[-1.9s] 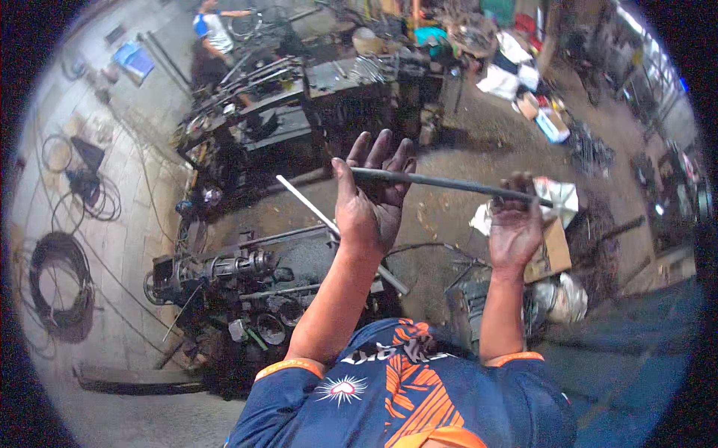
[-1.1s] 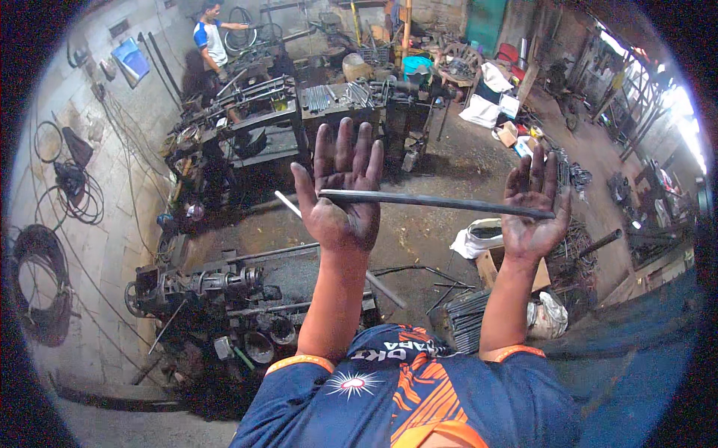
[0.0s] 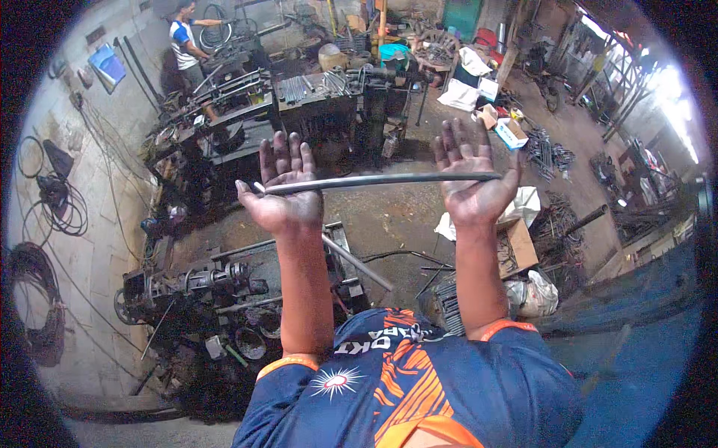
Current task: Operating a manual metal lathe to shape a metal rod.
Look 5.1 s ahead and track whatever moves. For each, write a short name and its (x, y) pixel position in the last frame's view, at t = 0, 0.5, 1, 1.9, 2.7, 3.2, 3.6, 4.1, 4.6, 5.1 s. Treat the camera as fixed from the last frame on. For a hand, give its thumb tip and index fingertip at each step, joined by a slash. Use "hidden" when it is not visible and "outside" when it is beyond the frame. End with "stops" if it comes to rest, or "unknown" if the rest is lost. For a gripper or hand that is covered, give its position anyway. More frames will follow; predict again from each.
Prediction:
short dark steel rod: (384, 178) (377, 202) (392, 239) (386, 254) (377, 256) (352, 257) (334, 253) (319, 258) stops
long shiny vise T-handle: (337, 248) (337, 248) (337, 248) (337, 248) (337, 248) (337, 248) (337, 248) (270, 221) (280, 237) (270, 218)
left hand: (236, 181)/(265, 138) (268, 188)/(287, 172) (280, 265)/(283, 262) (306, 269)/(309, 272) (280, 286)/(280, 285) (295, 277)/(295, 276) (297, 267)/(291, 267) (292, 268)/(290, 265) (284, 267)/(286, 263) (281, 268)/(283, 265)
right hand: (521, 151)/(477, 119) (417, 188)/(402, 195) (433, 224)/(427, 233) (405, 245)/(400, 247) (393, 251)/(389, 253) (368, 250)/(363, 251) (359, 249)/(358, 243) (339, 238)/(315, 238) (331, 252)/(322, 231) (302, 296)/(304, 297)

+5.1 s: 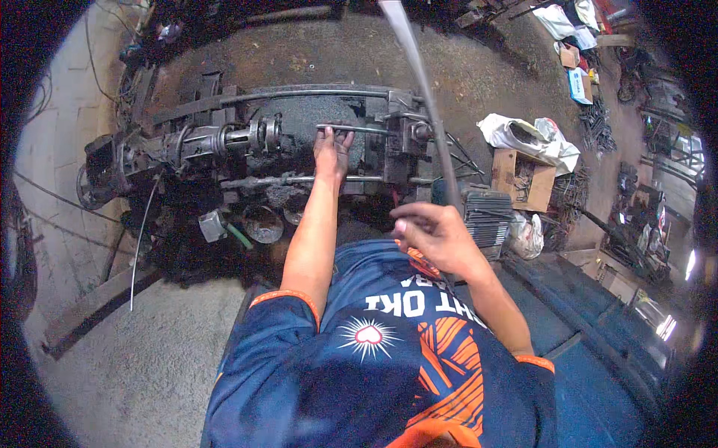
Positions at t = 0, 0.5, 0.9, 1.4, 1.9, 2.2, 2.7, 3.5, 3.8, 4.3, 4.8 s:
long shiny vise T-handle: (432, 112) (431, 133) (414, 132) (422, 125) (419, 117) (419, 121) (400, 114) (388, 131) (392, 138) (387, 136) (382, 138)
left hand: (326, 127)/(330, 123) (327, 131)/(331, 127) (327, 132)/(330, 127) (327, 127)/(330, 124) (377, 160)/(375, 152) (488, 212)/(484, 200) (489, 174)/(480, 164) (462, 186)/(450, 193) (450, 194)/(447, 201) (438, 208)/(430, 214) (396, 224)/(387, 234)
right hand: (402, 227)/(398, 221) (465, 169)/(464, 141) (436, 135)/(451, 118) (413, 227)/(402, 224) (494, 179)/(494, 170) (462, 118)/(440, 106) (357, 79)/(339, 88) (317, 74)/(312, 72) (327, 70)/(321, 67) (337, 59)/(338, 56) (379, 50)/(377, 44)

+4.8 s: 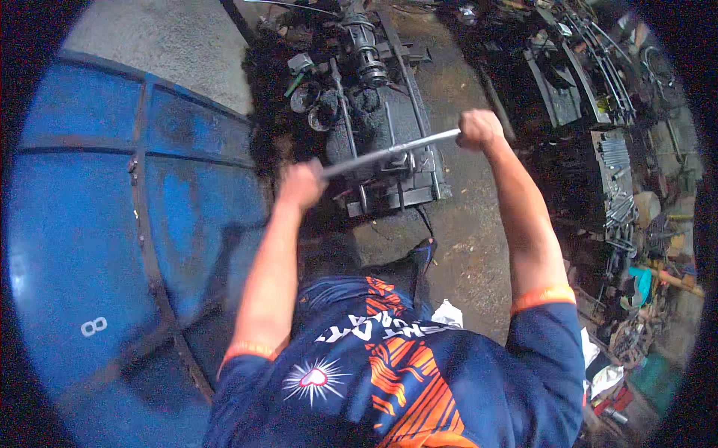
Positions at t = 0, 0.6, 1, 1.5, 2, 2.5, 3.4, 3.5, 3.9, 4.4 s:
long shiny vise T-handle: (393, 150) (401, 144) (403, 145) (400, 159) (403, 153) (403, 150) (408, 153) stops
left hand: (324, 177)/(315, 172) (329, 110)/(333, 108) (340, 96)/(344, 96) (334, 128)/(339, 118) (321, 119)/(323, 115) (324, 111)/(325, 108) (344, 114)/(344, 109) (345, 109)/(344, 109) (341, 105)/(343, 105) (349, 101)/(348, 100)
right hand: (463, 130)/(469, 130) (472, 184)/(477, 185) (467, 201)/(472, 201) (467, 210)/(476, 207) (470, 206)/(480, 200) (472, 201)/(476, 199) (474, 209)/(480, 206) (473, 209)/(478, 206) (473, 206)/(477, 204) (466, 212)/(474, 213)

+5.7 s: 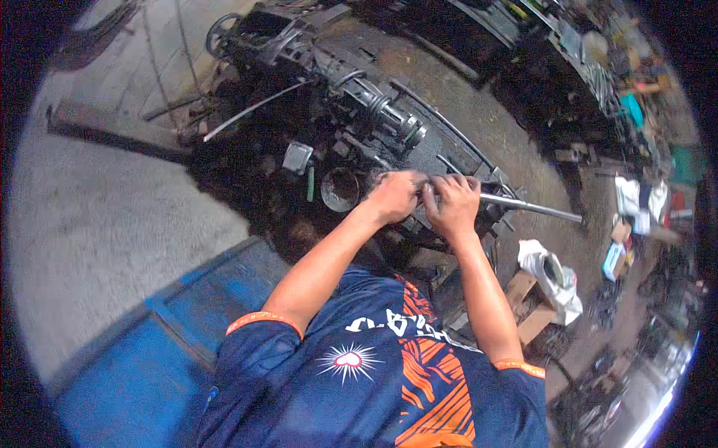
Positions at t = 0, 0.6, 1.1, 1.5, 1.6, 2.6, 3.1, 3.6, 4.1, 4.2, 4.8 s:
long thin metal lever rod: (252, 108) (252, 108) (253, 108) (256, 67) (261, 53) (239, 59) (236, 49) (224, 20) (250, 35) (249, 56) (267, 120)
dark spoked handwheel: (224, 36) (224, 36) (224, 36) (224, 36) (224, 36) (238, 37) (240, 35) (242, 30) (239, 30) (237, 32) (223, 33)
left hand: (421, 193)/(426, 179) (385, 182)/(393, 165) (252, 126)/(240, 118) (231, 86)/(234, 77) (221, 71)/(224, 62) (241, 35)/(243, 23) (248, 28)/(248, 18) (256, 28)/(259, 9) (254, 29)/(255, 11) (252, 31)/(254, 14) (227, 47)/(226, 41)
right hand: (427, 189)/(435, 182) (387, 166)/(396, 165) (292, 124)/(306, 116) (262, 61)/(257, 66) (263, 47)/(266, 51) (245, 62)/(260, 56) (252, 65)/(259, 62) (248, 21)/(251, 25) (271, 53)/(275, 52) (265, 83)/(276, 76) (274, 141)/(287, 145)

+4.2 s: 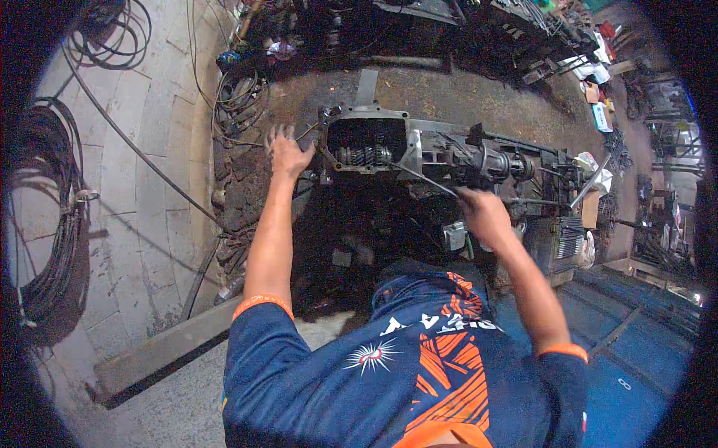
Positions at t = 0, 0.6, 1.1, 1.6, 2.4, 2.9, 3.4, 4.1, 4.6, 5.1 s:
long thin metal lever rod: (443, 188) (483, 233) (492, 219) (468, 232) (454, 228) stops
slim pointed metal hand tool: hidden hidden hidden hidden hidden (545, 247) (548, 233) (541, 205) (538, 193) (535, 189)
small dark flat metal tool: hidden hidden hidden hidden hidden (521, 183) (536, 180) (521, 159) stops
left hand: (311, 144)/(292, 123) (324, 180)/(311, 173) (475, 225)/(480, 208) (469, 223)/(467, 207) (537, 195)/(535, 192) (534, 195)/(529, 194) (530, 181)/(535, 178) (521, 163)/(515, 160) (525, 167)/(519, 163) (525, 167)/(522, 164)
right hand: (463, 204)/(461, 191) (482, 241)/(481, 237) (485, 225)/(486, 222) (498, 226)/(495, 224) (548, 222)/(550, 219) (545, 252)/(545, 250) (553, 243)/(548, 244) (546, 214)/(540, 218) (541, 204)/(538, 204) (538, 201)/(534, 201)

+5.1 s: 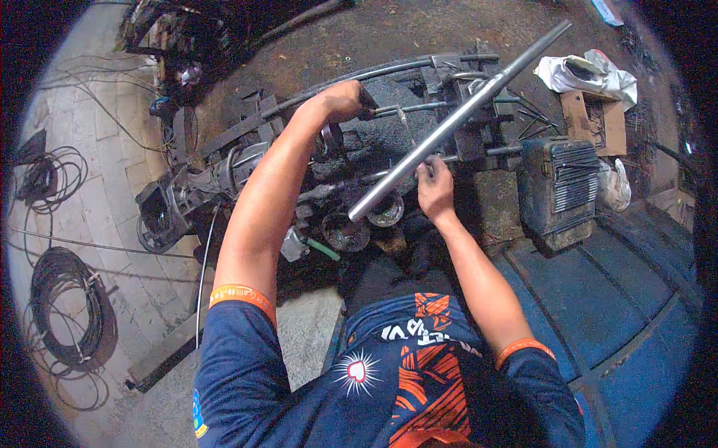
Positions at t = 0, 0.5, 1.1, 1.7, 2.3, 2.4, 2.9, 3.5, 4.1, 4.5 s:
slim pointed metal hand tool: (414, 141) (424, 160) (394, 153) (408, 140) (410, 142) (412, 138) (424, 158) (385, 138) (495, 222) hidden
small dark flat metal tool: (368, 100) (366, 100) (355, 225) (424, 221) hidden hidden hidden hidden hidden hidden
left hand: (370, 116)/(373, 110) (366, 115)/(367, 109) (367, 224)/(368, 216) (425, 220)/(425, 216) (447, 199)/(442, 191) (448, 194)/(443, 189) (455, 180)/(445, 180) (455, 178)/(446, 181) (453, 170)/(448, 169) (448, 193)/(442, 186)
right hand: (419, 162)/(422, 161) (431, 180)/(433, 177) (406, 162)/(406, 152) (419, 156)/(416, 146) (424, 162)/(423, 152) (426, 160)/(423, 150) (432, 171)/(427, 154) (397, 156)/(397, 143) (491, 226)/(492, 214) (468, 187)/(478, 167)

